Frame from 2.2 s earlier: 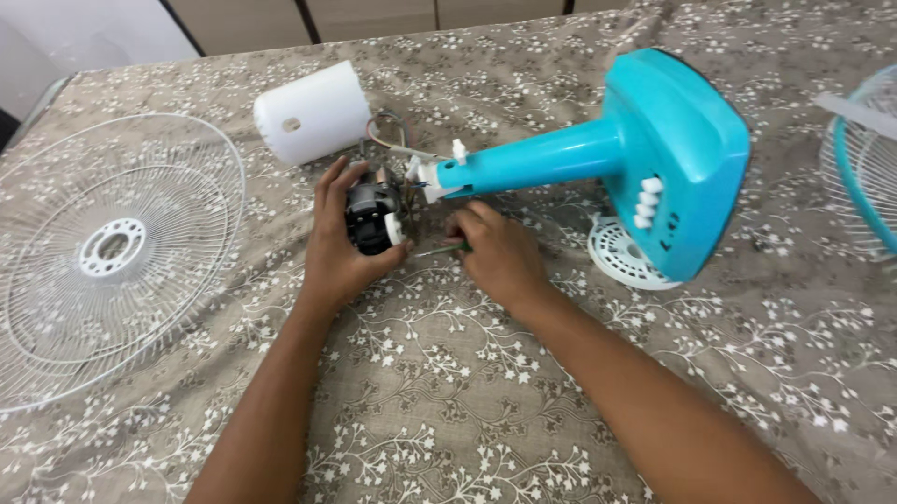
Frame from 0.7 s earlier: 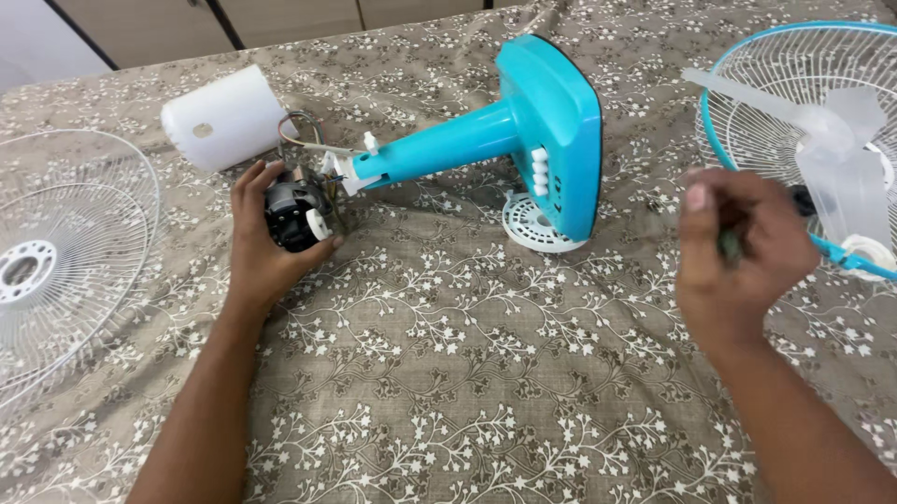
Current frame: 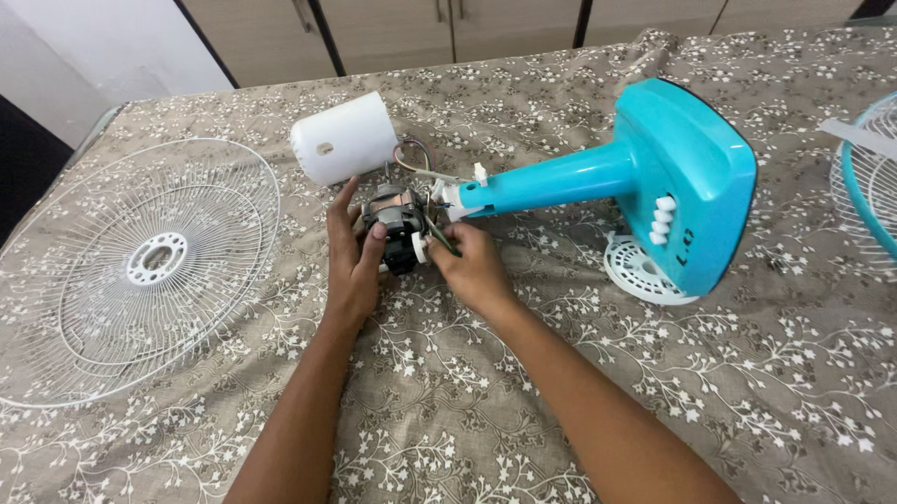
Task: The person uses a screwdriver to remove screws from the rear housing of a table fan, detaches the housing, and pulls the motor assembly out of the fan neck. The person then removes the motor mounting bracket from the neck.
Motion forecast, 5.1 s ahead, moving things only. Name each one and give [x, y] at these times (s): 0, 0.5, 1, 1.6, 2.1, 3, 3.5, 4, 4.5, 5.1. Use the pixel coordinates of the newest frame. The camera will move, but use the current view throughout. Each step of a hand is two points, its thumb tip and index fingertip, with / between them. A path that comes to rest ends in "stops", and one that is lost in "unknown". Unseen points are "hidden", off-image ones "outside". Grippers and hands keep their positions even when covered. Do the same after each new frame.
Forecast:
green-handled screwdriver: [440, 235] [459, 233] [464, 235] [448, 242] [506, 240] [490, 159] [490, 167] [486, 170] [467, 192] [452, 172]
black and silver fan motor: [395, 227] [392, 230] [393, 230] [391, 230] [390, 229] [394, 225] [389, 226] [359, 224] [363, 231] [362, 232]
turquoise fan stand: [638, 174] [638, 174] [638, 174] [638, 174] [638, 174] [633, 145] [596, 114] stops
white wing knob bolt: [481, 174] [481, 174] [481, 174] [481, 174] [481, 174] [481, 171] [466, 171] [460, 173] [453, 169] [455, 179]
left hand: [382, 225]/[354, 179] [356, 215]/[342, 186] [341, 216]/[341, 206] [362, 219]/[352, 201] [371, 220]/[351, 196] [438, 265]/[362, 174] [436, 254]/[351, 185] [459, 218]/[436, 147] [453, 199]/[441, 156] [464, 199]/[444, 168]
right hand: [423, 236]/[429, 241] [435, 225]/[441, 247] [440, 236]/[442, 234] [428, 234]/[433, 256] [480, 213]/[485, 251] [534, 200]/[511, 152] [517, 180]/[486, 141] [505, 187]/[477, 137] [466, 209]/[451, 151] [464, 179]/[449, 176]

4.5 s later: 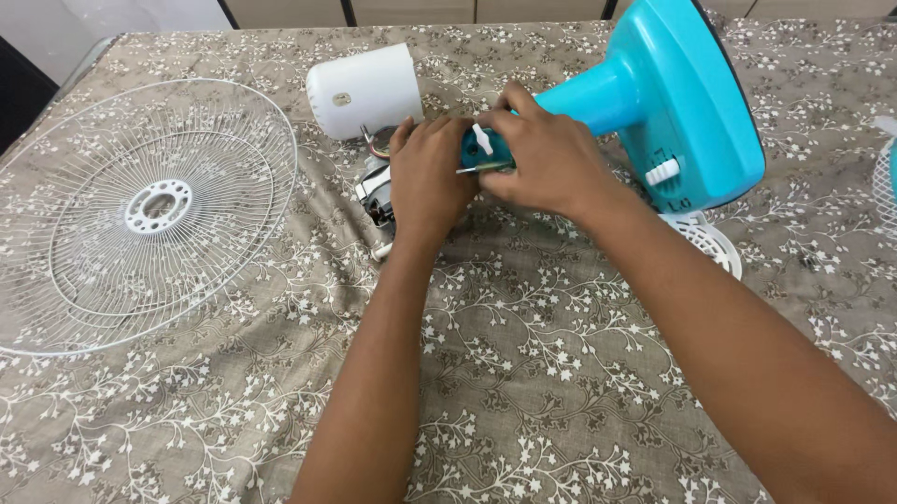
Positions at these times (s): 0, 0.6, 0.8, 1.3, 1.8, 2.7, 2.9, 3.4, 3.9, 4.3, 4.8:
green-handled screwdriver: [493, 165] [480, 142] [490, 125] [480, 137] [490, 134] [484, 152] [475, 142] [471, 142] [495, 138] [466, 139] [494, 150]
left hand: [477, 171]/[470, 123] [489, 172]/[471, 136] [488, 176]/[475, 131] [489, 173]/[474, 130] [491, 171]/[478, 124] [500, 167]/[475, 126] [497, 171]/[475, 133] [493, 167]/[476, 130] [496, 171]/[478, 122] [491, 161]/[480, 121] [484, 159]/[466, 127]
right hand: [491, 183]/[482, 119] [492, 150]/[476, 145] [475, 141]/[490, 121] [506, 154]/[474, 136] [479, 144]/[508, 124] [517, 153]/[478, 134] [491, 147]/[470, 142] [498, 147]/[488, 132] [474, 140]/[515, 128] [489, 154]/[492, 134] [481, 142]/[501, 138]

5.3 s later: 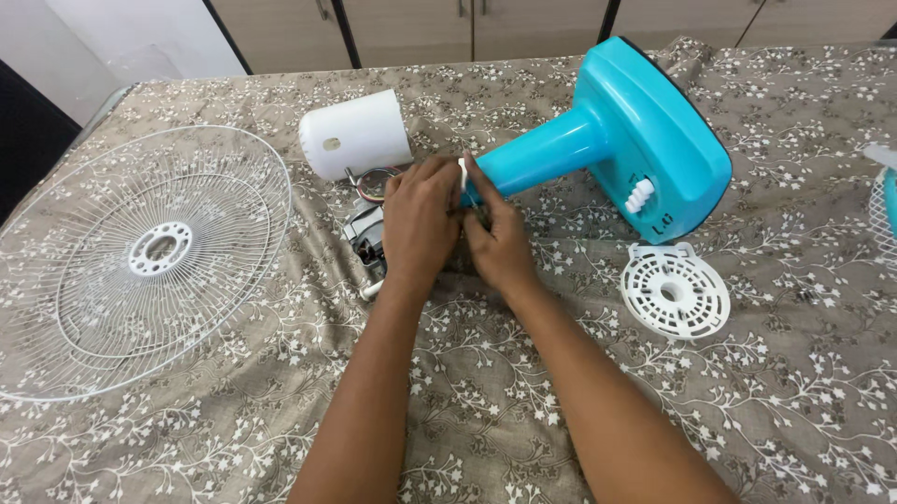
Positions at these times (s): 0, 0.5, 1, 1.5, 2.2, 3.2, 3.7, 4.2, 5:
green-handled screwdriver: [479, 214] hidden hidden hidden hidden hidden hidden hidden [530, 222]
black and silver fan motor: [367, 238] [427, 238] stops
white wing knob bolt: [462, 174] [460, 169] [453, 161] hidden hidden [444, 153] [461, 162] [464, 156] [491, 194]
left hand: [458, 206]/[455, 183] [460, 190]/[462, 148] [464, 160]/[438, 138] [471, 186]/[446, 166] [481, 160]/[471, 133] [461, 160]/[458, 144] [451, 155]/[431, 163] [461, 168]/[465, 133] [485, 201]/[482, 173]
right hand: [471, 210]/[471, 151] [469, 190]/[466, 164] [482, 177]/[485, 158] [492, 178]/[490, 161] [492, 176]/[488, 162] [489, 176]/[488, 156] [493, 177]/[491, 157] [499, 175]/[494, 157] [499, 199]/[490, 191]

